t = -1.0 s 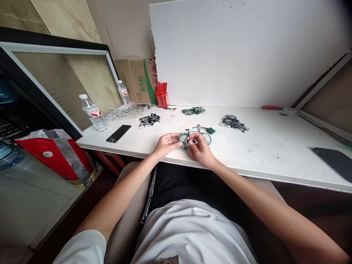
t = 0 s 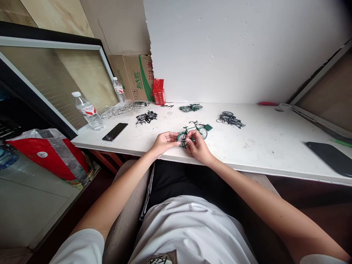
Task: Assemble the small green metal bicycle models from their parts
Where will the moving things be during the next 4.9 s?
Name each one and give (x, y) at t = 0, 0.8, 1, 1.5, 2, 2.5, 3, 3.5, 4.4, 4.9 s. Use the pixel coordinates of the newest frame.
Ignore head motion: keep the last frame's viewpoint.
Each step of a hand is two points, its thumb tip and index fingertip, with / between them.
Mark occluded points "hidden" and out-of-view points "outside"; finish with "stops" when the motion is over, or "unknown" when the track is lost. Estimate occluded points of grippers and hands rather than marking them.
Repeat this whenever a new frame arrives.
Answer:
left hand: (181, 144)/(178, 136) (181, 142)/(178, 137) (181, 141)/(178, 136) (181, 141)/(179, 135) (182, 144)/(180, 136) (182, 142)/(180, 134) (181, 140)/(178, 133) (180, 140)/(178, 134) (177, 135)/(175, 132) (179, 137)/(177, 135)
right hand: (186, 138)/(188, 138) (185, 139)/(187, 137) (185, 139)/(188, 137) (185, 140)/(190, 135) (186, 140)/(190, 135) (185, 140)/(191, 135) (184, 143)/(188, 137) (183, 143)/(187, 137) (182, 145)/(185, 143) (185, 146)/(185, 147)

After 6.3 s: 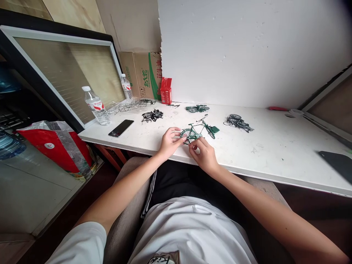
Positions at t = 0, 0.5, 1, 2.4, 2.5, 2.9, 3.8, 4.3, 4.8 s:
left hand: (187, 138)/(180, 131) (186, 135)/(176, 129) (190, 145)/(182, 134) (190, 143)/(187, 137) (189, 142)/(187, 137) (184, 142)/(188, 136) (189, 143)/(190, 136) stops
right hand: (192, 146)/(191, 148) (195, 135)/(194, 136) (196, 134)/(194, 135) (195, 139)/(194, 134) (196, 138)/(196, 133) (195, 139)/(196, 134) (201, 134)/(196, 133) stops

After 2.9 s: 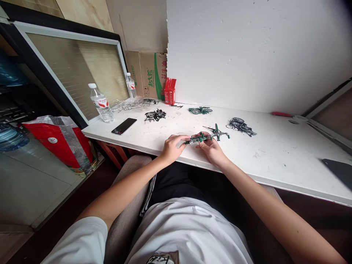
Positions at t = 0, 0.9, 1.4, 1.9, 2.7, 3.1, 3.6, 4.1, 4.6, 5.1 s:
left hand: (187, 143)/(191, 137) (191, 144)/(193, 137) (191, 144)/(193, 138) (193, 145)/(194, 137) (192, 140)/(190, 135) (192, 141)/(188, 133) (192, 141)/(188, 133) (189, 138)/(186, 132) (189, 144)/(191, 142) (190, 142)/(190, 142)
right hand: (198, 141)/(199, 136) (204, 136)/(199, 134) (204, 136)/(199, 134) (204, 135)/(199, 134) (207, 132)/(197, 135) (206, 132)/(197, 137) (207, 131)/(198, 137) (205, 132)/(197, 133) (204, 133)/(198, 133) (202, 133)/(196, 135)

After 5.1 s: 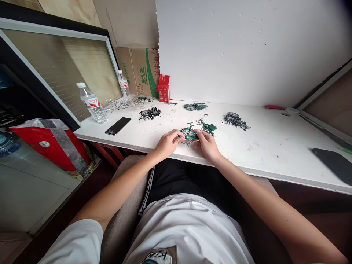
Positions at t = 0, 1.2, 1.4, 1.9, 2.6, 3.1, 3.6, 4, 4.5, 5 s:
small green metal bicycle model: (196, 131) (195, 132) (194, 132) (194, 133) (174, 118) (174, 120) (179, 124) (183, 129) (187, 133) (181, 131)
left hand: (184, 138)/(185, 139) (181, 135)/(181, 138) (181, 136)/(181, 137) (181, 136)/(180, 137) (165, 124)/(164, 125) (166, 124)/(165, 126) (171, 127)/(169, 128) (174, 132)/(173, 133) stops
right hand: (196, 129)/(191, 131) (196, 129)/(190, 132) (195, 129)/(189, 132) (196, 129)/(189, 132) (195, 125)/(193, 125) (191, 122)/(191, 124) (191, 123)/(190, 119) (198, 125)/(194, 122) (197, 119)/(198, 119) (181, 123)/(183, 126)

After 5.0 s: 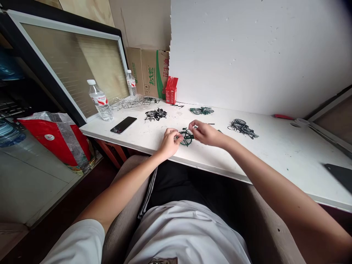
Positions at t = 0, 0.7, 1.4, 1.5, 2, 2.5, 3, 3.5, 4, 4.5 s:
left hand: (182, 138)/(182, 138) (186, 138)/(187, 139) (187, 138)/(187, 139) (187, 138)/(186, 139) (185, 139)/(185, 140) (184, 136)/(183, 137) (189, 139)/(188, 139) (190, 138)/(188, 139) (183, 150)/(179, 138) (185, 145)/(182, 138)
right hand: (190, 128)/(191, 131) (189, 137)/(191, 141) (188, 138)/(190, 141) (188, 138)/(190, 141) (190, 146)/(190, 140) (189, 148)/(191, 144) (188, 142)/(188, 139) (190, 139)/(192, 146) (192, 137)/(196, 144) (190, 139)/(191, 143)

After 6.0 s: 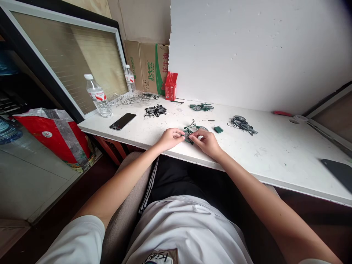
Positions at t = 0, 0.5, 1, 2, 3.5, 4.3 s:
right hand: (190, 136)/(191, 140) (190, 137)/(192, 140) (190, 137)/(192, 141) (190, 137)/(190, 139) (191, 136)/(189, 136) (202, 128)/(200, 127)

